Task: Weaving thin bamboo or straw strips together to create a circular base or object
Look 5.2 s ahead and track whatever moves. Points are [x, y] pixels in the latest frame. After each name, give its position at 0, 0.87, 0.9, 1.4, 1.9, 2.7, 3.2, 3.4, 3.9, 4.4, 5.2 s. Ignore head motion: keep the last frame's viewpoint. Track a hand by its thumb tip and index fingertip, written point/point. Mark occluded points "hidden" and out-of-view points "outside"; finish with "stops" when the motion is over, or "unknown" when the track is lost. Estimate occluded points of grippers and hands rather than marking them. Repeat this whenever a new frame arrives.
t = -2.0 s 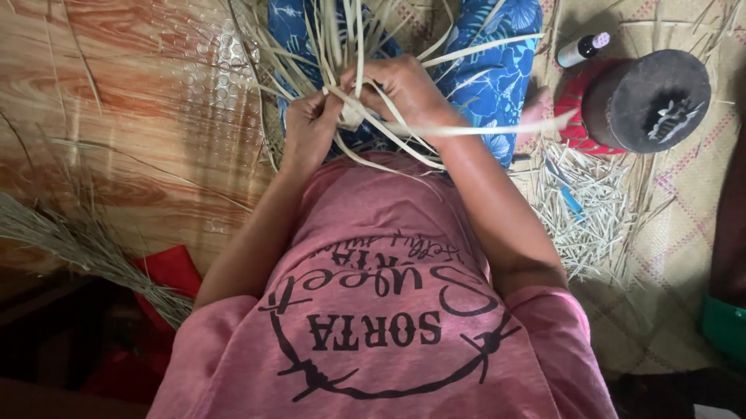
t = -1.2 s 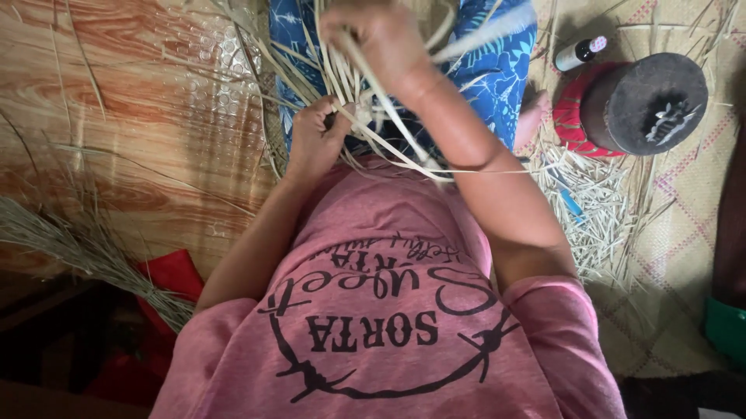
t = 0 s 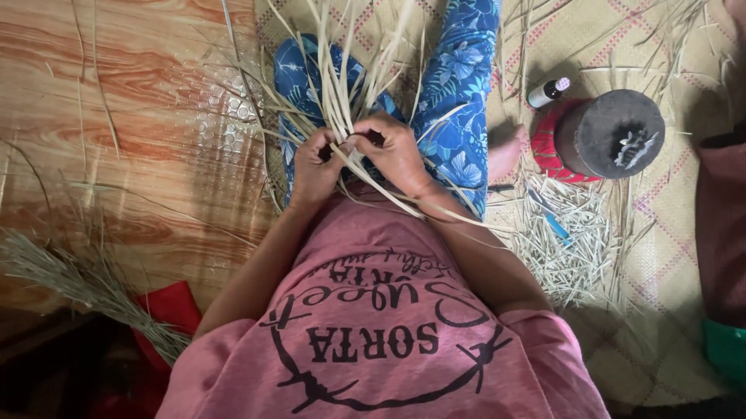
partly woven straw piece with loose strips: [347, 147] [344, 140] [344, 138] [357, 134] [355, 131] [372, 147] [363, 141] [359, 140] [356, 130] stops
left hand: [351, 140]/[346, 142] [352, 133]/[349, 139] [350, 129]/[348, 135] [349, 122]/[356, 122] [359, 117]/[353, 121] [246, 87]/[250, 91] [355, 173]/[347, 128] [358, 168]/[347, 111] [357, 158]/[338, 122] [352, 155]/[341, 130] [350, 155]/[335, 129]
right hand: [354, 136]/[354, 133] [351, 177]/[352, 143] [350, 169]/[349, 143] [548, 130]/[481, 125] [369, 207]/[378, 181] [383, 172]/[387, 173] [374, 171]/[378, 167] [369, 173]/[377, 166] [527, 150]/[526, 140] outside [453, 90]/[457, 64]

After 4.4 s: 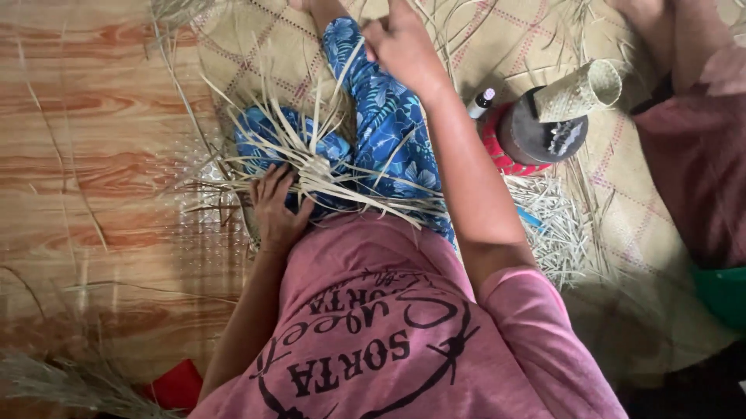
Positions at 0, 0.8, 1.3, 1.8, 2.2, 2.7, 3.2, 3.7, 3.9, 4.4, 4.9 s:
partly woven straw piece with loose strips: [312, 175] [312, 175] [308, 177] [315, 167] [310, 162] [315, 172] [316, 172] [323, 168] [305, 169] [309, 176] [295, 182]
left hand: [313, 196]/[298, 176] [311, 197]/[292, 177] [308, 196]/[292, 177] [315, 187]/[298, 164] [310, 182]/[294, 162] [309, 192]/[290, 167] [288, 203]/[279, 164] [301, 198]/[306, 168] [290, 201]/[291, 177] [304, 214]/[290, 188] [298, 211]/[283, 196]
right hand: [371, 30]/outside [392, 116]/[389, 93] [427, 175]/[411, 157] [346, 288]/[332, 280] [286, 319]/[264, 281] [313, 205]/[327, 149] [343, 200]/[339, 181] unknown

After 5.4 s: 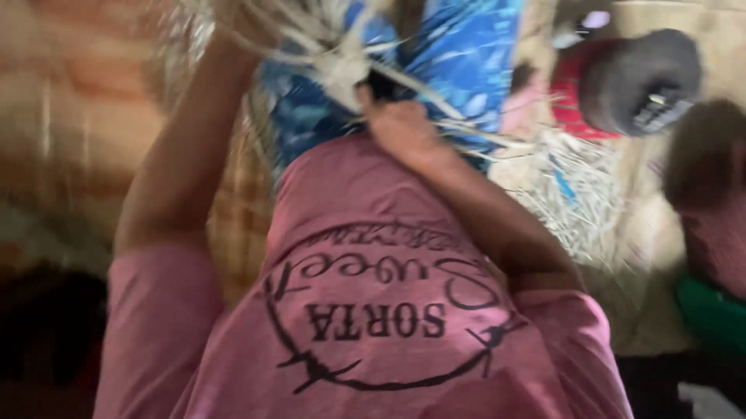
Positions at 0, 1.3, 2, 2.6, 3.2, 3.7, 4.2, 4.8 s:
partly woven straw piece with loose strips: [343, 72] [363, 53] [360, 51] [376, 90] [369, 93] [354, 60] [351, 72] [347, 77]
left hand: [243, 114]/[248, 92] [358, 46]/[339, 75] [353, 47]/[351, 62] [380, 87]/[370, 101] [364, 89]/[366, 81] [322, 87]/[312, 73] [330, 70]/[338, 75] [340, 75]/[343, 82]
right hand: [375, 114]/[362, 92] [380, 43]/[382, 51] [339, 77]/[347, 83] [247, 188]/[260, 178] [231, 269]/[203, 264] [415, 74]/[403, 63] [371, 88]/[363, 40] [375, 83]/[340, 68]

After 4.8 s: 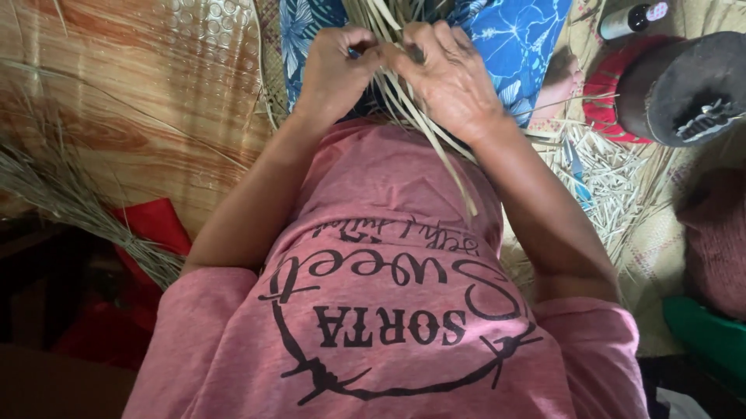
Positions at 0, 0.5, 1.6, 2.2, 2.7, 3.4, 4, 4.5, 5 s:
partly woven straw piece with loose strips: [390, 56] [405, 54] [406, 58] [403, 59] [417, 48] [408, 64] [414, 61] [404, 57] [396, 73]
left hand: [384, 53]/[386, 61] [379, 55]/[382, 53] [385, 53]/[397, 43] [397, 53]/[402, 51] [399, 48]/[397, 37] [392, 48]/[400, 53] [397, 57]/[394, 54] [392, 45]/[393, 51] [382, 59]/[390, 61]
right hand: [418, 66]/[386, 46] [461, 8]/[464, 5] [400, 28]/[397, 19] [417, 64]/[403, 51] [406, 17]/[405, 15] [426, 55]/[410, 49] [409, 22]/[397, 2] [404, 30]/[392, 25] [387, 21]/[380, 10]

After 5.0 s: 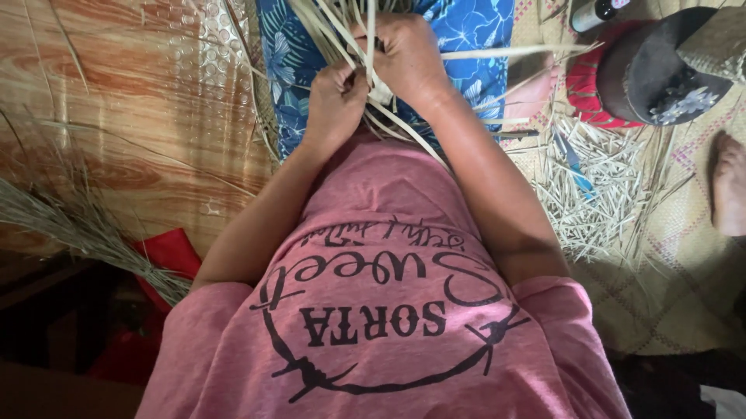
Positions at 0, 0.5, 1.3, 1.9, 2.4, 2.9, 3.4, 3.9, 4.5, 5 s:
partly woven straw piece with loose strips: [378, 90] [380, 78] [390, 88] [383, 92] [383, 92] [388, 100] [385, 94] [374, 97] [404, 96] [410, 87]
left hand: [363, 78]/[371, 79] [369, 80]/[374, 75] [377, 83]/[389, 78] [376, 88]/[385, 77] [376, 90]/[383, 80] [380, 78]/[385, 93] [382, 88]/[381, 95] [408, 98]/[402, 92] [401, 78]/[387, 101] [407, 74]/[389, 102]
right hand: [363, 42]/[355, 34] [368, 40]/[362, 37] [377, 55]/[371, 44] [403, 82]/[390, 88] [371, 46]/[361, 27] [416, 113]/[381, 99] [394, 127]/[386, 71] [358, 134]/[359, 113] [632, 72]/[727, 51] [477, 77]/[482, 54]

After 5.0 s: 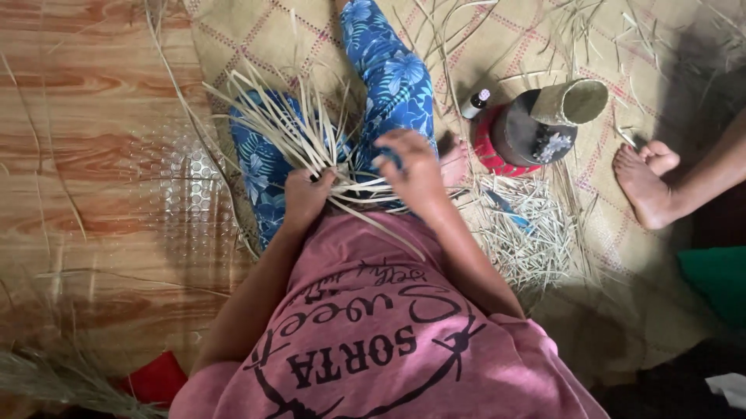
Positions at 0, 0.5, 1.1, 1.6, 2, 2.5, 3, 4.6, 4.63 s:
partly woven straw piece with loose strips: [339, 178] [337, 182] [329, 173] [325, 185] [319, 172] [325, 159] [318, 153] [309, 170] [312, 169]
left hand: [334, 170]/[327, 192] [329, 167]/[322, 185] [326, 163]/[315, 176] [245, 144]/[251, 145] [282, 198]/[282, 173] [282, 127]/[290, 97] [253, 178]/[233, 143] [306, 171]/[316, 173] [306, 170]/[317, 174]
right hand: [382, 159]/[379, 145] [343, 207]/[345, 182] [333, 200]/[347, 163] [347, 200]/[352, 186] [343, 185]/[346, 172] [344, 176]/[347, 169] [335, 181]/[334, 169] [313, 174]/[311, 163] [313, 171]/[312, 161]

